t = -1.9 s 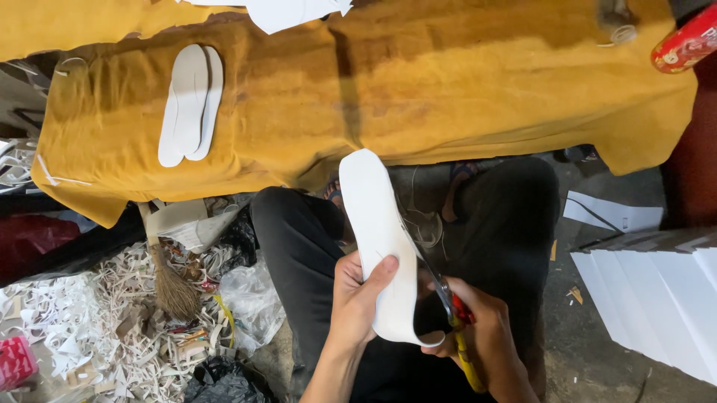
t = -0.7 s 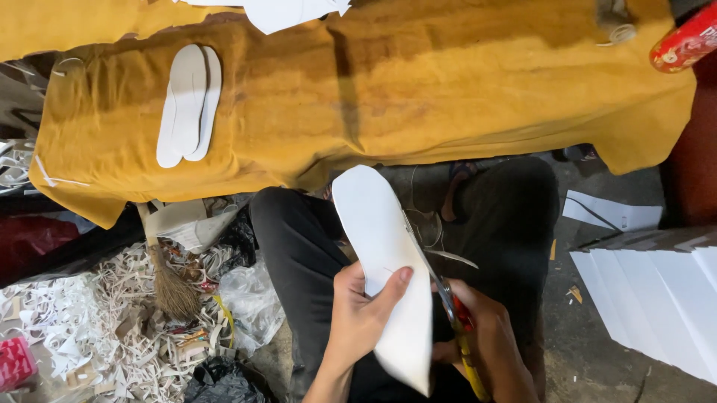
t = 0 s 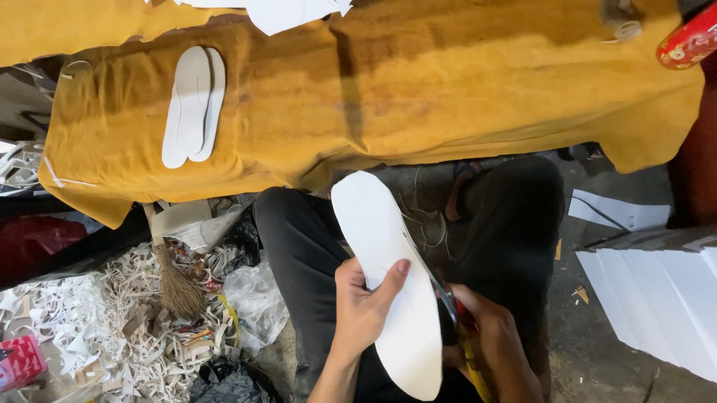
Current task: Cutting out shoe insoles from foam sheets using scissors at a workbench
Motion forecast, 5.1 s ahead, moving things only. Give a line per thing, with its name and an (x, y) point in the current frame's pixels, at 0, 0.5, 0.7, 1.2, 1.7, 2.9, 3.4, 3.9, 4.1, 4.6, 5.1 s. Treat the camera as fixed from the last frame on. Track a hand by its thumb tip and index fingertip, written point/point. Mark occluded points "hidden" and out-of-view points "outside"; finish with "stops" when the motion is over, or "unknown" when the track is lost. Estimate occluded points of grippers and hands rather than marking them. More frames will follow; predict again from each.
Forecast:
yellow and red handled scissors: (450, 307) (450, 306) (452, 307) (450, 305) (451, 305) (456, 286) (451, 289) (445, 301) (445, 301) (445, 298) (446, 292)
white foam insole: (390, 282) (393, 280) (398, 282) (401, 293) (408, 293) (416, 292) (403, 298) (404, 305) stops
left hand: (404, 265)/(407, 275) (404, 260)/(395, 283) (408, 260)/(415, 257) (408, 253)/(399, 277) (412, 251)/(411, 272) (422, 253)/(421, 271) (407, 260)/(416, 255) (404, 255)/(404, 262) (403, 252)/(403, 261) (404, 247)/(407, 265) (401, 246)/(407, 258)
right hand: (453, 361)/(434, 293) (461, 361)/(435, 292) (462, 336)/(439, 295) (447, 353)/(436, 287) (457, 318)/(437, 288) (459, 315)/(448, 285) (448, 311)/(437, 283) (452, 323)/(433, 294) (450, 322)/(434, 295) (441, 325)/(432, 299) (455, 332)/(438, 293)

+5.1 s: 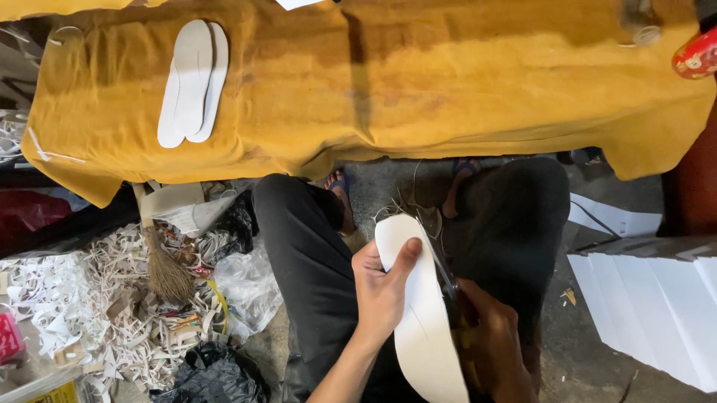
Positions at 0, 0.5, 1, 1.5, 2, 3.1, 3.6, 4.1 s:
yellow and red handled scissors: (450, 291) (476, 271) (464, 263) (447, 181) (414, 201) (428, 203) (471, 238) (455, 286)
white foam insole: (418, 308) (407, 261) (378, 250) (290, 181) (154, 70) stops
white foam piece with traced insole outline: hidden hidden hidden hidden hidden outside (365, 294) (373, 301)
left hand: (415, 242)/(419, 255) (403, 230)/(408, 227) (326, 208)/(324, 194) (255, 229)/(261, 223) (165, 116)/(115, 85) outside (325, 318)/(341, 285) (388, 291)/(387, 277)
right hand: (458, 331)/(442, 291) (460, 286)/(450, 269) (438, 277)/(441, 259) (425, 191)/(427, 177) (401, 207)/(405, 196) (412, 210)/(415, 199) (439, 252)/(443, 236) (430, 308)/(428, 262)

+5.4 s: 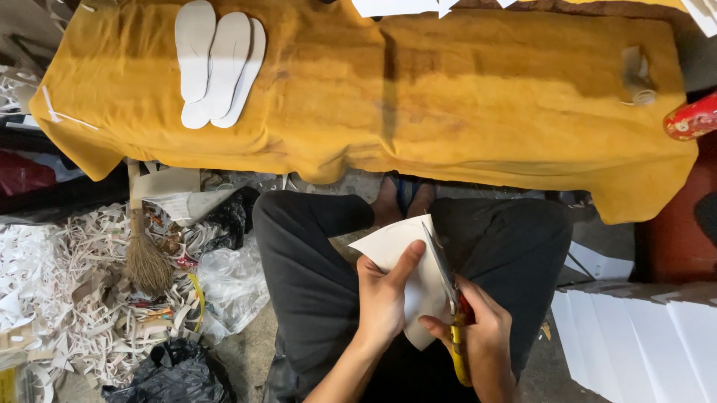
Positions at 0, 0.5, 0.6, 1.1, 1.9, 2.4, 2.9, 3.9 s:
yellow and red handled scissors: (454, 302) (455, 304) (457, 306) (466, 310) (478, 312) (477, 314) (480, 309) (465, 296)
white foam piece with traced insole outline: (409, 269) (411, 273) (408, 272) (418, 284) (411, 289) (414, 290) (398, 293) (401, 229)
left hand: (418, 243)/(416, 253) (429, 258)/(422, 273) (427, 257)/(425, 270) (438, 275)/(420, 298) (438, 288)/(432, 299) (445, 289)/(448, 288) (446, 293)/(454, 279) (435, 242)/(421, 194)
right hand: (421, 318)/(448, 278) (425, 326)/(446, 281) (424, 330)/(447, 284) (434, 343)/(450, 285) (443, 355)/(467, 292) (445, 356)/(466, 294) (446, 353)/(470, 290) (428, 319)/(456, 279)

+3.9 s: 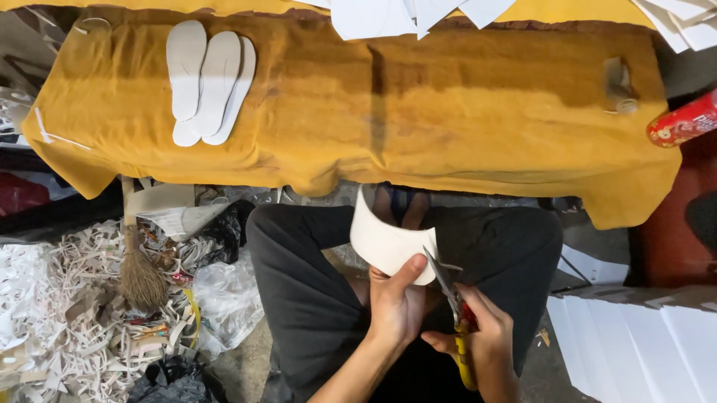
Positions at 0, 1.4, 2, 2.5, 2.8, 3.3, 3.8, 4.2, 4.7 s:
yellow and red handled scissors: (457, 308) (464, 316) (464, 316) (459, 317) (454, 317) (456, 318) (457, 324) stops
white foam piece with traced insole outline: (390, 244) (370, 234) (367, 223) (344, 208) (356, 211) (379, 222) (391, 231) (395, 235) (398, 238)
left hand: (423, 257)/(409, 209) (432, 285)/(424, 259) (434, 292)/(425, 259) (400, 252)/(396, 250) (404, 256)/(400, 244) (420, 268)/(409, 244) (419, 266)/(409, 239) (430, 264)/(426, 256) (428, 263)/(426, 254)
right hand: (420, 332)/(448, 291) (433, 352)/(452, 296) (432, 354)/(449, 299) (433, 360)/(445, 301) (428, 353)/(444, 302) (431, 353)/(444, 294) (432, 351)/(440, 302) (413, 342)/(429, 301) (434, 355)/(428, 304)

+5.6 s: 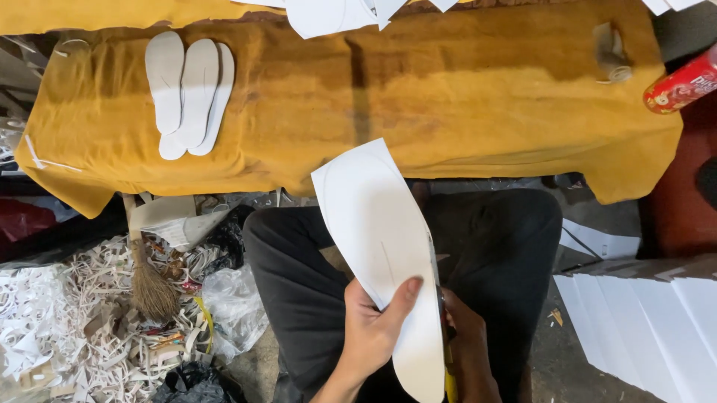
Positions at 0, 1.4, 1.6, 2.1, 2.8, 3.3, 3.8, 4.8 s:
yellow and red handled scissors: (445, 325) (443, 316) (445, 311) (447, 310) (447, 310) (450, 314) (452, 317) (458, 321)
white foam piece with traced insole outline: (387, 260) (388, 280) (395, 290) (394, 292) (398, 306) (392, 306) (396, 318) (388, 327)
left hand: (417, 282)/(422, 273) (396, 259)/(399, 263) (406, 268)/(405, 272) (406, 271)/(406, 268) (403, 275)/(401, 286) (393, 263)/(390, 286) (407, 279)/(389, 308) (405, 284)/(378, 310)
right hand: (437, 300)/(417, 297) (449, 354)/(439, 340) (444, 354)/(427, 314) (430, 346)/(428, 305) (422, 354)/(430, 294) (421, 354)/(438, 309) (428, 355)/(438, 298) (434, 359)/(444, 309)

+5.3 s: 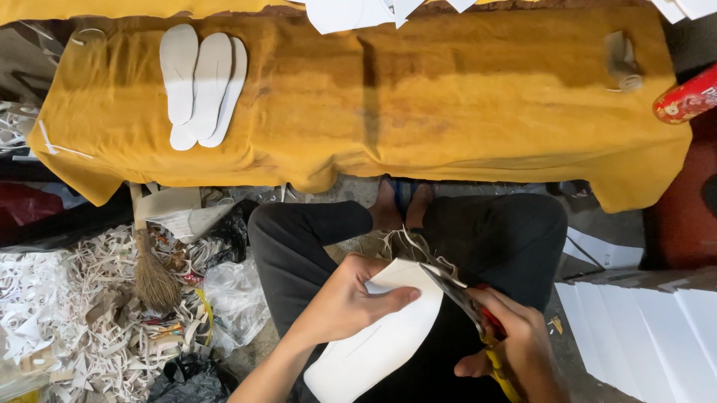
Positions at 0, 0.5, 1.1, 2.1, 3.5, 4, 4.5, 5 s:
yellow and red handled scissors: (477, 317) (482, 320) (480, 312) (456, 309) (471, 314) stops
white foam piece with traced insole outline: (381, 334) (366, 335) (387, 307) (340, 278) (347, 249) (347, 245) (345, 229) (357, 231)
left hand: (421, 290)/(362, 296) (417, 298)/(382, 309) (350, 277)/(382, 295) (423, 270)/(425, 306) (404, 282)/(400, 259) (414, 284)/(408, 263) (409, 274)/(400, 250) (416, 276)/(413, 255)
right hand: (447, 367)/(464, 293) (456, 367)/(470, 302) (456, 361)/(472, 294) (434, 352)/(435, 292) (444, 359)/(457, 303) (445, 358)/(463, 290) (441, 356)/(462, 293) (444, 355)/(464, 297)

